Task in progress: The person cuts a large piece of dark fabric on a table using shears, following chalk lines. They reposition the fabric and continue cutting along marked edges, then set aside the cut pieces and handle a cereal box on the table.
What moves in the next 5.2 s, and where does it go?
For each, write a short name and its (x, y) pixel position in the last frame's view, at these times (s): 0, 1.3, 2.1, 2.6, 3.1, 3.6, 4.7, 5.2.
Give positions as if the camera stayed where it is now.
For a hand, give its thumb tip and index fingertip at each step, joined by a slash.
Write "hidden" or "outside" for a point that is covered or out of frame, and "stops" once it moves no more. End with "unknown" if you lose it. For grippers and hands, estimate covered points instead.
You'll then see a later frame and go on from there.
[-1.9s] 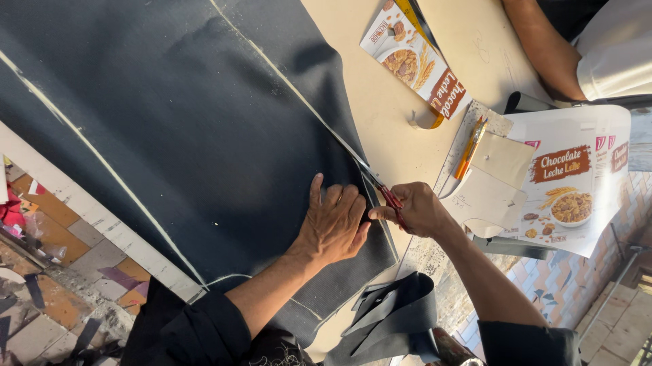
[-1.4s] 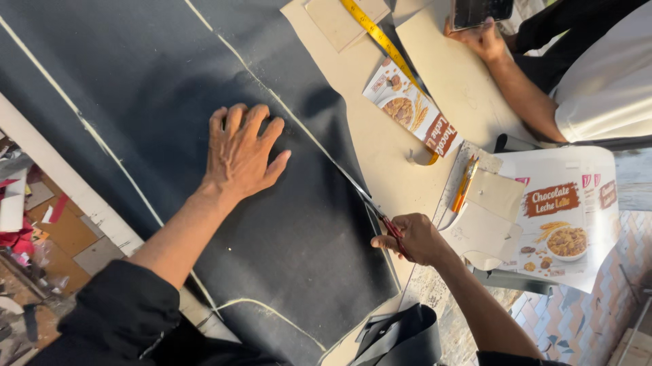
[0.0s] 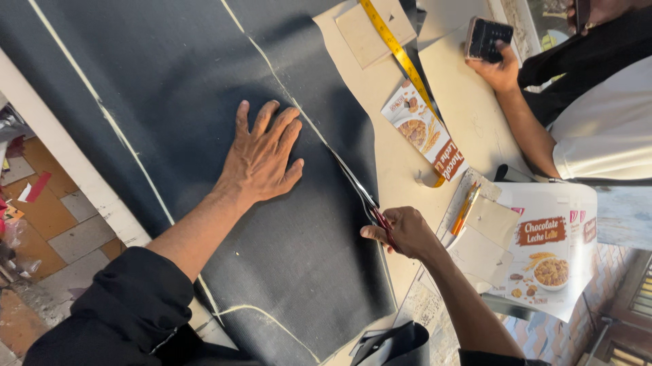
red-handled shears: (371, 205) (339, 157) (332, 149) (312, 123) (302, 105) (292, 89) (260, 42) (285, 54)
large dark chalk-marked fabric: (204, 142) (203, 127) (176, 93) (185, 87) (179, 80) (173, 59) (144, 28) outside
left hand: (300, 164)/(293, 124) (307, 166)/(288, 131) (243, 76)/(228, 34) (220, 62)/(211, 7) (220, 62)/(211, 3) (222, 58)/outside (223, 49)/outside (214, 45)/outside
right hand: (361, 232)/(384, 239) (326, 179)/(363, 189) (319, 180)/(355, 183) (304, 148)/(328, 163) (292, 126)/(315, 145) (275, 112)/(308, 130) (244, 76)/(279, 85) (274, 85)/(298, 97)

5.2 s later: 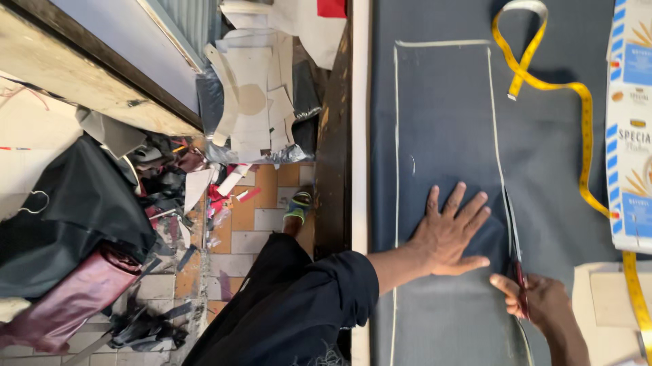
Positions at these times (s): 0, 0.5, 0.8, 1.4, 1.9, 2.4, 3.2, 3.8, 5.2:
red-handled shears: (517, 259) (520, 257) (516, 228) (518, 204) (516, 186) (515, 171) (509, 119) (510, 87) outside
large dark chalk-marked fabric: (469, 193) (456, 176) (442, 185) (440, 182) (442, 178) (438, 177) (443, 179) (441, 179) (453, 300)
left hand: (485, 262)/(485, 206) (474, 134)/(496, 98) (460, 139)/(478, 107) (462, 142)/(479, 109) (461, 140)/(480, 103) (465, 140)/(477, 100) (470, 143)/(476, 102) (469, 144)/(475, 102) (457, 249)/(465, 238)
right hand: (493, 278)/(509, 297) (493, 282)/(514, 301) (495, 256)/(505, 278) (494, 229)/(499, 247) (490, 209)/(499, 231) (485, 198)/(504, 219) (487, 143)/(493, 167) (480, 115)/(496, 141) outside

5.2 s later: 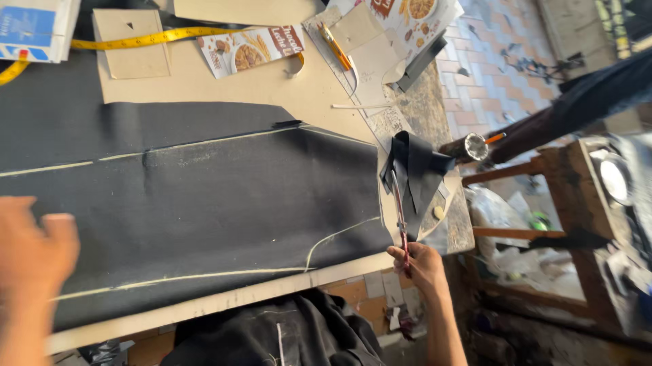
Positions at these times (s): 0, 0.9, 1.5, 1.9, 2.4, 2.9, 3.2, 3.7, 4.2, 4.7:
red-handled shears: (401, 224) (402, 193) (400, 205) (400, 205) (400, 205) (400, 205) (400, 205) (402, 195) (402, 201) (405, 200)
large dark chalk-marked fabric: (178, 208) (168, 200) (152, 203) (165, 199) (182, 197) (181, 200) (198, 197) (231, 198) (232, 198) (249, 192)
left hand: (102, 220)/(87, 212) (301, 136)/(295, 100) (290, 131)/(285, 101) (295, 130)/(285, 102) (287, 141)/(298, 115) (287, 139)/(295, 123) (297, 135)/(300, 116) (344, 157)/(339, 131) (363, 167)/(358, 136) (391, 166)/(389, 152)
right hand: (390, 246)/(394, 253) (387, 218)/(407, 217) (356, 148)/(371, 131) (356, 156)/(363, 140) (365, 160)/(378, 136) (364, 133)/(366, 121) (369, 134)/(381, 108) (396, 220)/(407, 219) (398, 228)/(408, 231) (402, 223)/(397, 232)

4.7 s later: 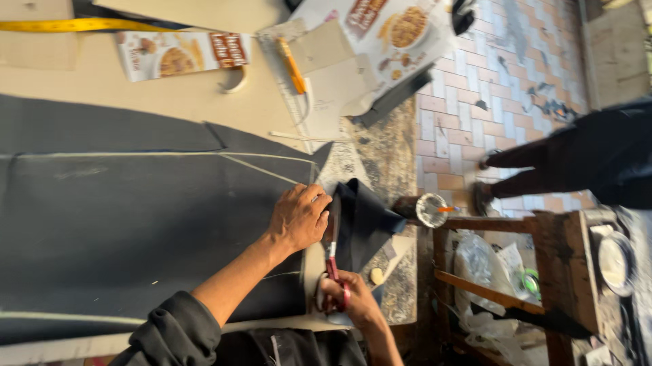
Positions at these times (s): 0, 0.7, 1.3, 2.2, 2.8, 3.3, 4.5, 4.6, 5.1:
red-handled shears: (332, 260) (378, 293) (383, 204) (358, 182) (360, 176) (355, 177) (354, 285) (347, 279) (336, 266)
large dark chalk-marked fabric: (153, 219) (124, 214) (133, 213) (118, 220) (121, 220) (99, 214) (175, 209) (182, 209) (200, 213)
dark drink cup with orange straw: (422, 209) (427, 185) (423, 165) stops
left hand: (329, 216)/(330, 198) (421, 205)/(425, 166) (295, 182)/(289, 162) (296, 184)/(291, 161) (296, 186)/(296, 162) (298, 183)/(297, 159) (190, 238)/(166, 210) stops
right hand: (325, 285)/(322, 292) (368, 309)/(363, 306) (408, 224)/(402, 231) (371, 194)/(383, 208) (366, 187)/(390, 195) (365, 192)/(385, 201) (388, 289)/(391, 295) (377, 281)/(381, 290) (359, 276)/(365, 274)

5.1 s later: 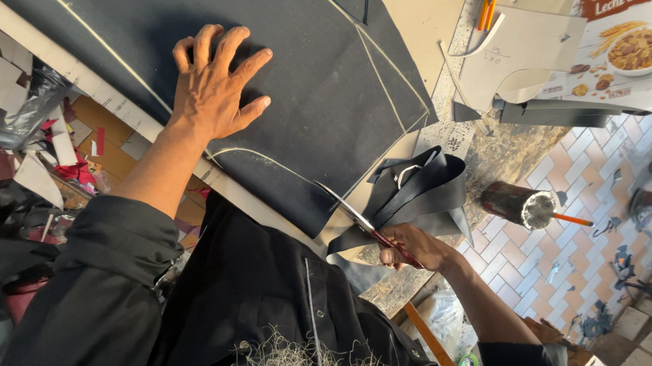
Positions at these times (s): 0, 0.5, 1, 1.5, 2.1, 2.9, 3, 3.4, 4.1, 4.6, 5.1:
red-handled shears: (369, 228) (366, 226) (351, 206) (333, 192) (318, 178) (300, 162) (297, 160) (303, 148) (293, 132) (290, 140) (303, 204)
large dark chalk-marked fabric: (280, 86) (285, 89) (284, 90) (283, 84) (279, 79) (261, 72) (260, 70) (264, 68) (271, 72) (223, 21) outside
left hand: (265, 99)/(262, 57) (267, 99)/(264, 56) (267, 101)/(267, 53) (271, 99)/(269, 52) (269, 90)/(270, 53) (254, 67)/(264, 33) (253, 65)/(265, 34) (263, 72)/(270, 37) (268, 72)/(273, 39) (272, 70)/(271, 37) (260, 91)/(270, 33)
right hand: (379, 253)/(382, 255) (377, 254)/(387, 256) (358, 238)/(371, 235) (341, 219)/(356, 221) (329, 204)/(350, 207) (316, 184)/(337, 182) (313, 182)/(335, 179) (325, 176)/(350, 152) (327, 150)/(335, 124) (315, 173)/(333, 141) (307, 230)/(326, 234)

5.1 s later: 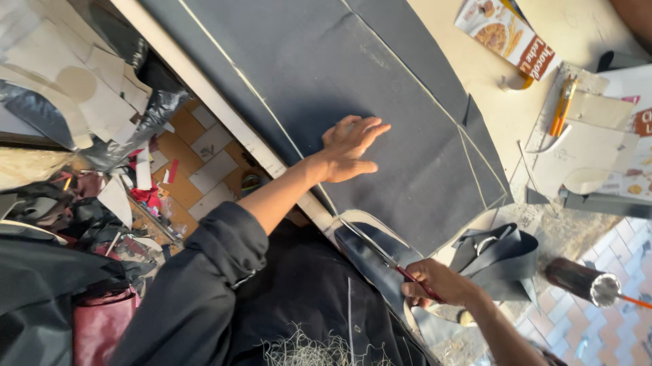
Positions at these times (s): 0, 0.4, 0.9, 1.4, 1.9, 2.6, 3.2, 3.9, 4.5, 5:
red-handled shears: (391, 262) (370, 272) (356, 254) (355, 253) (350, 234) (340, 218) (331, 199) (323, 186) (310, 163) (291, 136)
large dark chalk-marked fabric: (346, 102) (364, 116) (365, 125) (359, 126) (357, 118) (354, 112) (345, 105) (336, 99) (328, 84) (323, 67)
left hand: (374, 169)/(387, 127) (328, 155)/(337, 112) (330, 158)/(337, 111) (331, 158)/(338, 112) (331, 149)/(340, 111) (321, 121)/(328, 99) (292, 97)/(314, 88) (274, 87)/(297, 57) (252, 49)/(279, 34) (241, 41)/(276, 17)
right hand: (400, 287)/(408, 291) (388, 288)/(378, 302) (364, 279)/(368, 290) (355, 283)/(370, 291) (351, 259)/(363, 269) (337, 242)/(352, 251) (325, 222)/(341, 232) (320, 210)/(335, 218) (305, 189)/(327, 196) (286, 157)/(305, 170)

